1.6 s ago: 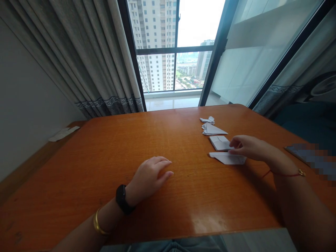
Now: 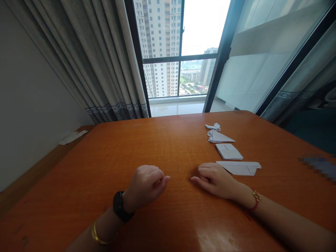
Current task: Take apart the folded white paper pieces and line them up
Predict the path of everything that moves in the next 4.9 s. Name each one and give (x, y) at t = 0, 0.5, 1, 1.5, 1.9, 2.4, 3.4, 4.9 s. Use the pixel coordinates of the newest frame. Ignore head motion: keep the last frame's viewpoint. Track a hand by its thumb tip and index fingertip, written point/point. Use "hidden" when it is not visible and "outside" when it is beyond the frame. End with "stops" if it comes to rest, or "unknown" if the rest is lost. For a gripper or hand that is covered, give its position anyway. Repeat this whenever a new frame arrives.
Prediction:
left hand: (166, 176)/(158, 185) (166, 176)/(159, 185) (167, 176)/(160, 185) (168, 177)/(163, 183) (168, 177)/(164, 183) (169, 178)/(165, 184) stops

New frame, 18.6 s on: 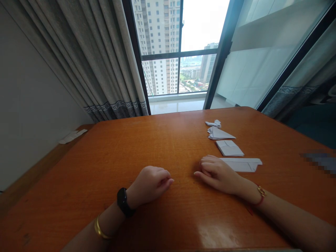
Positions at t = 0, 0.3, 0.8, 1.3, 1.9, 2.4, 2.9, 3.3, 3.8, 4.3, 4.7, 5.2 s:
right hand: (196, 173)/(211, 178) (196, 173)/(211, 178) (197, 172)/(211, 179) (196, 173)/(211, 179) (196, 173)/(210, 179) (196, 173)/(210, 179) (196, 173)/(211, 179) (196, 173)/(211, 178) (196, 173)/(210, 178) (196, 174)/(211, 179) (197, 172)/(211, 178) (208, 131)/(209, 123)

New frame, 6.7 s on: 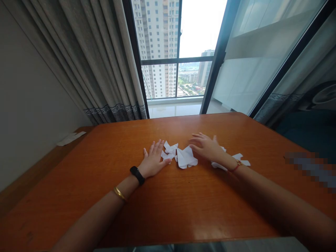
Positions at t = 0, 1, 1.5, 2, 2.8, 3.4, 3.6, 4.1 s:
long folded white paper: (231, 165) (175, 157) (140, 137) (137, 136) (138, 136) (140, 130) (141, 129) (135, 127)
triangular folded white paper: (185, 157) (164, 147) hidden hidden hidden hidden hidden hidden
left hand: (172, 159)/(166, 141) (171, 168)/(165, 142) (133, 140)/(130, 135) (133, 139)/(120, 132) (117, 129)/(112, 131) (139, 131)/(132, 126) (144, 131)/(140, 130) (141, 134)/(139, 130)
right hand: (191, 146)/(191, 142) (170, 137)/(169, 128) (210, 142)/(210, 134) (208, 145)/(206, 140) (206, 147)/(203, 143) (205, 149)/(201, 145) (203, 150)/(200, 147) (203, 150)/(199, 147)

